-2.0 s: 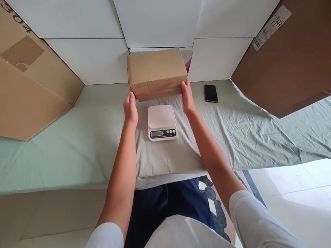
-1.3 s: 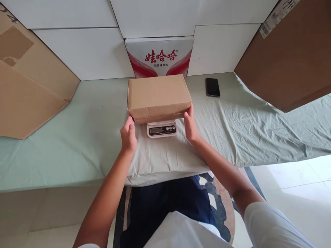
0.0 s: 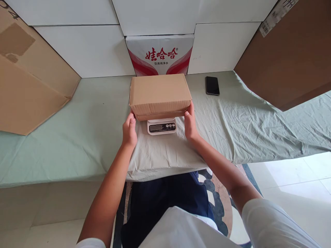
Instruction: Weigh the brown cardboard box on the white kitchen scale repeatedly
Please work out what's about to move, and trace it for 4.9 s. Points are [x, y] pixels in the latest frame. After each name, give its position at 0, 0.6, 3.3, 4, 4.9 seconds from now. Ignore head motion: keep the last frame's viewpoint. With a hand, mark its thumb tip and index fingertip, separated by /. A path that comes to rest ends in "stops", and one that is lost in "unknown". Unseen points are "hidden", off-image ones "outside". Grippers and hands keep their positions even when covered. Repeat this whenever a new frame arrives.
small brown cardboard box: [160, 97] [157, 81] stops
left hand: [131, 118]/[137, 107] [113, 116]/[119, 103] [107, 85]/[116, 83] [130, 84]/[138, 83] [132, 84]/[140, 84]
right hand: [186, 112]/[186, 95] [193, 108]/[194, 94] [190, 82]/[192, 78] [177, 84]/[174, 82] [174, 83]/[172, 80]

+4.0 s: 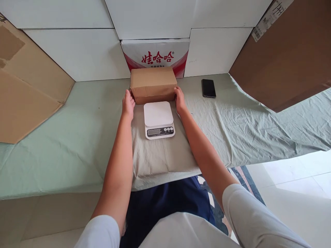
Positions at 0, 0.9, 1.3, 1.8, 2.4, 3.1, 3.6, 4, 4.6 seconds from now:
small brown cardboard box: [154, 85] [154, 85] [150, 73] [155, 97] [155, 101] stops
left hand: [125, 89]/[134, 87] [128, 88]/[136, 88] [121, 86]/[130, 82] [126, 120]/[134, 112] [128, 120]/[134, 112] [125, 120]/[127, 107] [120, 119]/[121, 106] unknown
right hand: [174, 88]/[170, 86] [170, 87]/[169, 84] [171, 83]/[172, 72] [175, 117]/[180, 96] [176, 118]/[179, 99] [181, 115]/[186, 98] [192, 107]/[195, 96] [190, 107]/[191, 96] [189, 107]/[188, 98]

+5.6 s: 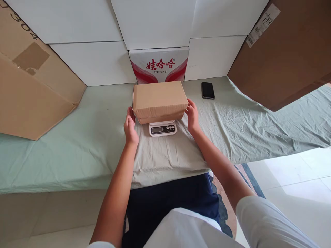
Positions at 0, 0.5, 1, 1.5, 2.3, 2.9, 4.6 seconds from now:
small brown cardboard box: [160, 102] [161, 102] [160, 81] [156, 87] stops
left hand: [129, 117]/[130, 106] [134, 119]/[138, 109] [127, 101]/[136, 94] [135, 95]/[140, 94] [120, 95]/[124, 92] [126, 95]/[128, 92] [135, 95]/[140, 92]
right hand: [189, 106]/[186, 100] [187, 107]/[183, 99] [182, 96]/[183, 82] [171, 90]/[173, 82] [182, 91]/[186, 85] [181, 91]/[183, 86] [175, 91]/[171, 89]

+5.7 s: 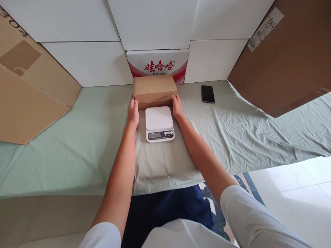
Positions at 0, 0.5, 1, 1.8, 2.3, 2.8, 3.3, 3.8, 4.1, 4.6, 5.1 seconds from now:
small brown cardboard box: [155, 92] [156, 92] [153, 87] [159, 107] stops
left hand: [135, 100]/[139, 97] [136, 100]/[140, 97] [127, 113]/[130, 103] [132, 129]/[135, 116] [133, 130]/[135, 116] [119, 129]/[120, 114] [119, 128]/[120, 114] [118, 129]/[121, 114] [119, 129]/[122, 114] [122, 128]/[124, 114] [124, 129]/[126, 113]
right hand: [173, 94]/[169, 93] [173, 94]/[170, 93] [175, 101]/[175, 87] [178, 120]/[181, 105] [180, 120]/[181, 104] [197, 111]/[200, 99] [195, 112]/[193, 101] [192, 112]/[189, 102] [192, 112]/[188, 102] [190, 112]/[184, 103] [189, 113]/[183, 103]

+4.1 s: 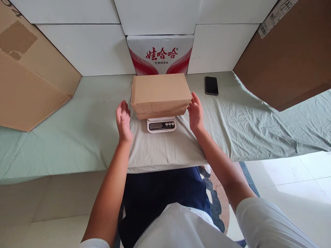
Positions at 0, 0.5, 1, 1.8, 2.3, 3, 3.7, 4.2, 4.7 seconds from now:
small brown cardboard box: [161, 96] [161, 96] [161, 96] [161, 96] [161, 96] [158, 80] [158, 80] [159, 96] [159, 96]
left hand: [120, 117]/[123, 102] [123, 117]/[125, 102] [125, 118]/[127, 102] [130, 118]/[132, 102] [133, 118]/[137, 104] [125, 99]/[133, 94] [134, 86]/[142, 81] [95, 90]/[105, 86] [125, 85]/[134, 82]
right hand: [194, 102]/[191, 92] [192, 102]/[187, 93] [191, 102]/[186, 93] [191, 103]/[184, 98] [185, 108]/[184, 93] [182, 97]/[186, 82] [177, 82]/[180, 78] [213, 84]/[213, 81] [181, 83]/[179, 80]

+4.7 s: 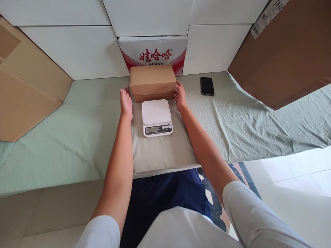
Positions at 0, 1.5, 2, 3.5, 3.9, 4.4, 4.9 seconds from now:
left hand: [119, 88]/[129, 85] [118, 125]/[118, 106] [96, 123]/[100, 108] [105, 123]/[109, 106] stops
right hand: [176, 84]/[175, 81] [182, 111]/[186, 93] [210, 100]/[211, 90] [202, 101]/[198, 93] stops

